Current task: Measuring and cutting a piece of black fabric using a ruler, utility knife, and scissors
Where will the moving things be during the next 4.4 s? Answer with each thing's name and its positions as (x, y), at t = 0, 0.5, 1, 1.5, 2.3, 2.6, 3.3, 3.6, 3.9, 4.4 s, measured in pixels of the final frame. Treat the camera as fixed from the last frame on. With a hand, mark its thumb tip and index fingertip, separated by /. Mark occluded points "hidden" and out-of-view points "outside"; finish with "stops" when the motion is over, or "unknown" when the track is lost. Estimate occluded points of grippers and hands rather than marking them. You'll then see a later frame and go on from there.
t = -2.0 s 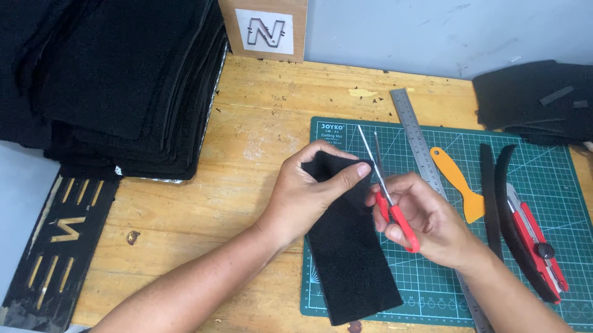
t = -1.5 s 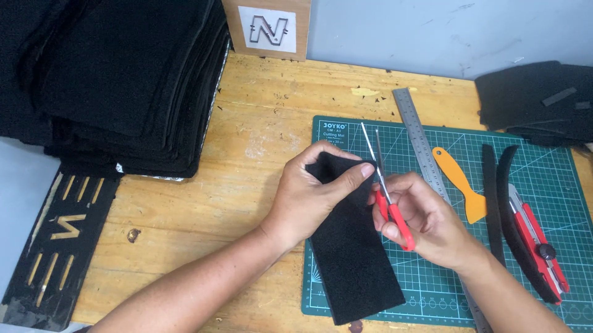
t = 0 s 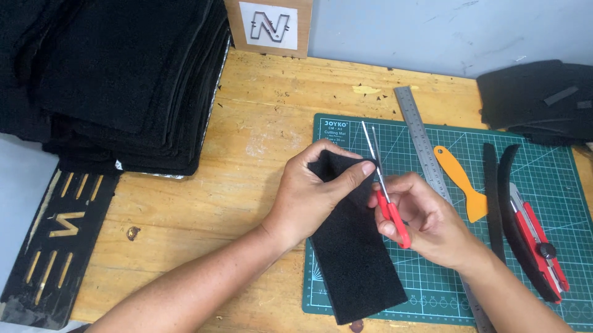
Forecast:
rectangular black fabric piece: (351, 242) (351, 242) (346, 243) (341, 243) (327, 242) (324, 243) (329, 234) (341, 232) (346, 238) (346, 238)
red-handled scissors: (385, 190) (386, 190) (389, 192) (390, 194) (391, 196) (390, 196) (406, 191) (402, 186) (394, 187) (389, 185)
left hand: (369, 165)/(361, 162) (370, 167)/(362, 164) (373, 170)/(364, 166) (375, 173)/(366, 169) (375, 181)/(365, 174) (374, 179)/(364, 173) (368, 165)/(362, 159) (363, 155)/(359, 149) (370, 160)/(362, 149) (370, 159)/(361, 149)
right hand: (381, 228)/(381, 200) (384, 230)/(385, 201) (388, 231)/(388, 202) (395, 234)/(392, 204) (399, 242)/(395, 210) (397, 239)/(395, 209) (420, 233)/(403, 197) (401, 228)/(393, 193) (390, 226)/(383, 193) (382, 227)/(381, 196)

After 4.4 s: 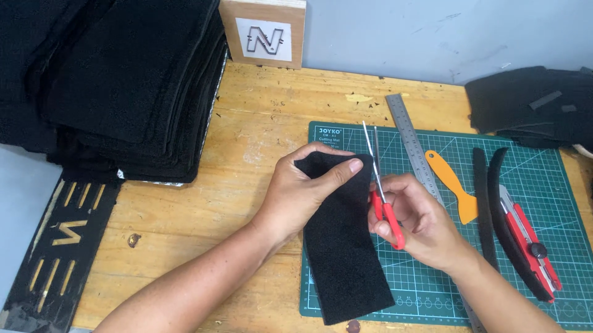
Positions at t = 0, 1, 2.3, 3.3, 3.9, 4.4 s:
rectangular black fabric piece: (339, 240) (340, 239) (315, 233) (265, 201) (275, 196) (277, 197)
red-handled scissors: (381, 189) (378, 184) (396, 176) (369, 196) (375, 187) (374, 185)
left hand: (360, 164)/(352, 155) (359, 162)/(352, 152) (339, 152)/(350, 140) (338, 155)/(340, 155) (345, 170)/(353, 166) (349, 170)/(348, 176)
right hand: (376, 229)/(374, 199) (374, 225)/(376, 197) (387, 212)/(384, 178) (372, 240)/(361, 203) (372, 226)/(374, 186) (375, 222)/(375, 186)

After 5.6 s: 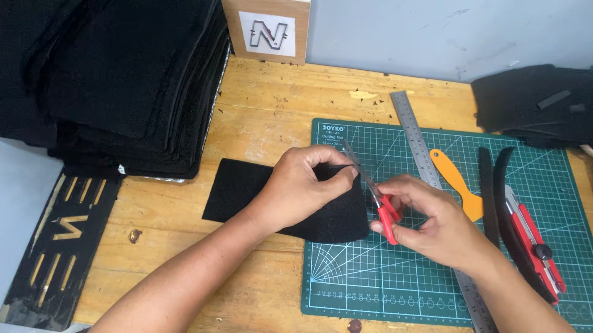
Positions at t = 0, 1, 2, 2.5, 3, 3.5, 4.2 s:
rectangular black fabric piece: (283, 203) (294, 232) (295, 234) (296, 235) (295, 236) stops
red-handled scissors: (374, 191) (371, 198) (371, 197) (372, 198) (374, 200) (377, 206) (377, 209)
left hand: (353, 171)/(354, 178) (355, 175)/(355, 175) (356, 177)/(355, 177) (357, 180)/(357, 179) (359, 186)/(360, 184) (358, 191)/(360, 196) (354, 194)/(358, 201)
right hand: (375, 231)/(375, 194) (375, 236)/(367, 203) (372, 237)/(365, 206) (373, 239)/(367, 208) (377, 239)/(368, 207) (384, 248)/(374, 214) (389, 253)/(375, 214)

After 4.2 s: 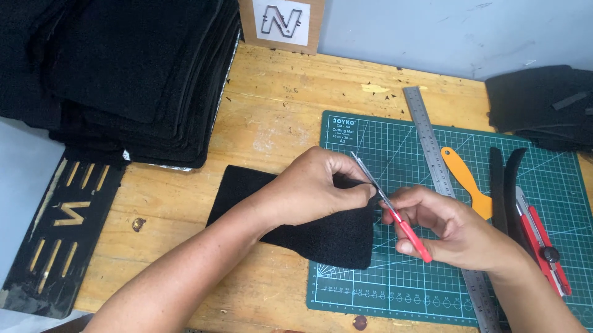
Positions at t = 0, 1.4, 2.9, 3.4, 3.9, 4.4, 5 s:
red-handled scissors: (389, 205) (401, 197) (410, 189) (401, 198) (399, 199) (398, 199) (409, 195)
left hand: (369, 189)/(372, 197) (373, 189)/(373, 194) (378, 167)/(377, 170) (379, 175)/(380, 179) stops
right hand: (399, 250)/(386, 211) (408, 240)/(398, 208) (413, 238)/(399, 192) (410, 242)/(394, 199) (408, 243)/(391, 201) (407, 243)/(390, 202) (420, 239)/(397, 198)

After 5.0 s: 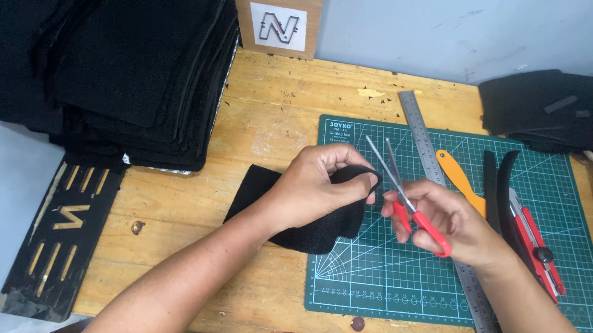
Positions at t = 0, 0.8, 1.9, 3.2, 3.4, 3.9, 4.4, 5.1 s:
rectangular black fabric piece: (302, 230) (301, 231) (334, 219) (322, 220) stops
red-handled scissors: (404, 196) (396, 201) (410, 187) (399, 185) (399, 184) (398, 184) (398, 185) (396, 189)
left hand: (374, 180)/(372, 184) (374, 183)/(372, 184) (374, 163)/(370, 159) (370, 170)/(379, 166) (368, 172)/(380, 167) (370, 172)/(377, 170) (374, 171)/(376, 174) (375, 166)/(375, 168)
right hand: (415, 240)/(393, 200) (402, 247)/(393, 209) (411, 231)/(402, 190) (394, 217)/(406, 179) (395, 216)/(406, 179) (401, 211)/(407, 179) (403, 212)/(406, 179) (390, 227)/(401, 187)

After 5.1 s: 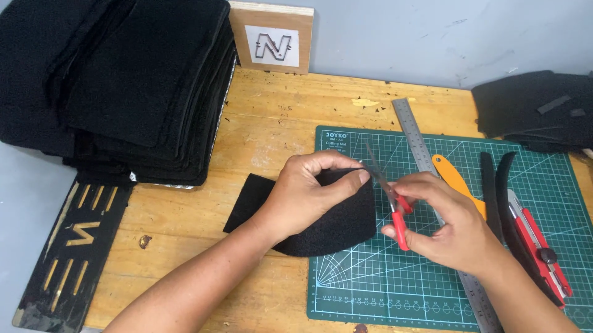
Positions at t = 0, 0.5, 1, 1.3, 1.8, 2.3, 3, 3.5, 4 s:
left hand: (365, 174)/(365, 176) (363, 177)/(368, 178) (366, 180)/(367, 182) (366, 181)/(367, 182) (368, 182)/(367, 186) (368, 184)/(367, 188) (369, 182)/(369, 183) (362, 172)/(363, 168) (358, 168)/(359, 172)
right hand: (385, 233)/(393, 193) (385, 228)/(391, 190) (391, 244)/(389, 202) (398, 247)/(388, 210) (393, 247)/(387, 208) (394, 248)/(388, 209) (394, 238)/(390, 201) (388, 247)/(382, 212) (385, 243)/(383, 207)

